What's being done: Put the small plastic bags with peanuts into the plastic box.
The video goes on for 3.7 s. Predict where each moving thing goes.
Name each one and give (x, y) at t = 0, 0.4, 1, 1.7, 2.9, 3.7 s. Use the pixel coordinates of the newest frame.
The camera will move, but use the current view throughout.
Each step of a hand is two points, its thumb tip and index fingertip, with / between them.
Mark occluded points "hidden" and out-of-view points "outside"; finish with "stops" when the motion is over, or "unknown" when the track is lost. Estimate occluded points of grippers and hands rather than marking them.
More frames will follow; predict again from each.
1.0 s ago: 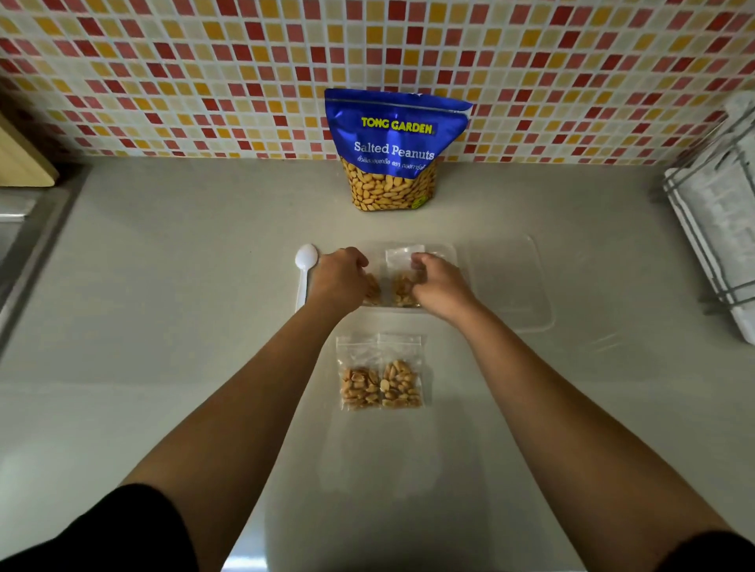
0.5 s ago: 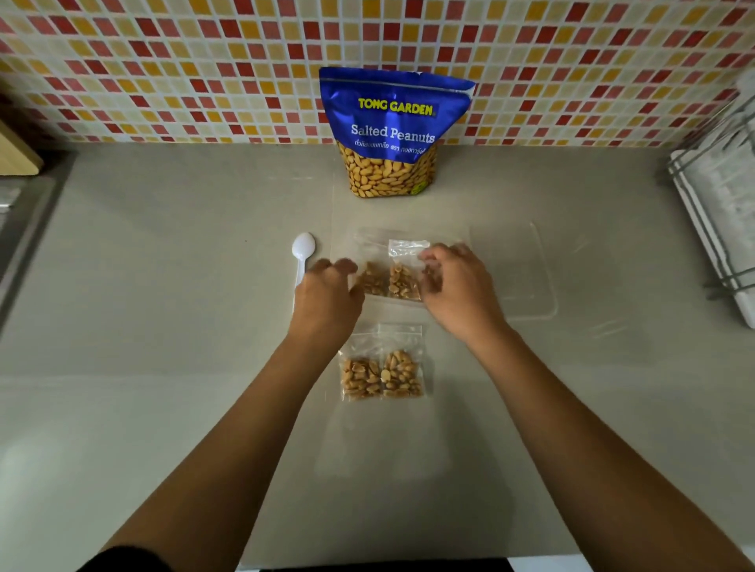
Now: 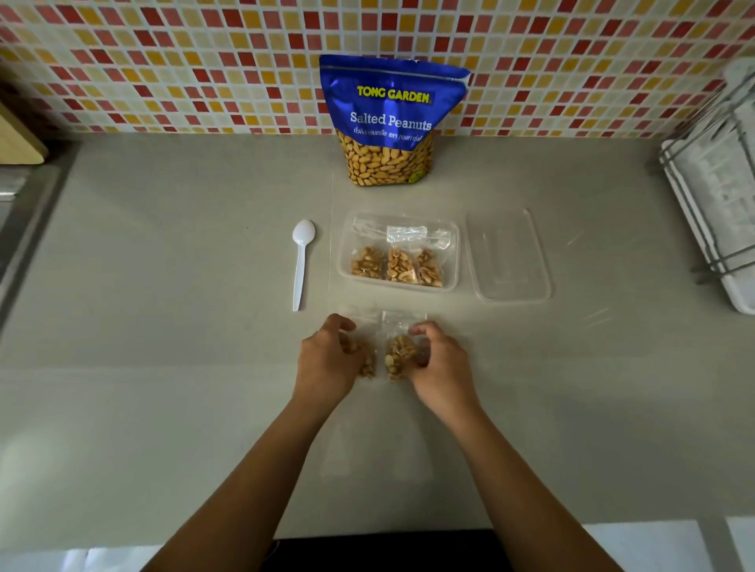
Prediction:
small clear bag of peanuts: (363, 351) (376, 276) (383, 264) (378, 268) hidden hidden
small clear bag of peanuts: (401, 349) (421, 283) (408, 262) (415, 265) hidden hidden
clear plastic lid: (507, 256) (507, 256) (507, 256) (509, 250) (402, 250) (397, 257)
left hand: (357, 347)/(353, 324) (356, 266)/(365, 241) (362, 280)/(363, 267) (348, 266)/(333, 257) (342, 242)/(335, 222) (331, 252)/(348, 252)
right hand: (404, 360)/(405, 333) (429, 294)/(435, 251) (416, 268)/(414, 247) (487, 266)/(523, 237) (454, 243)/(461, 213) (447, 248)/(459, 223)

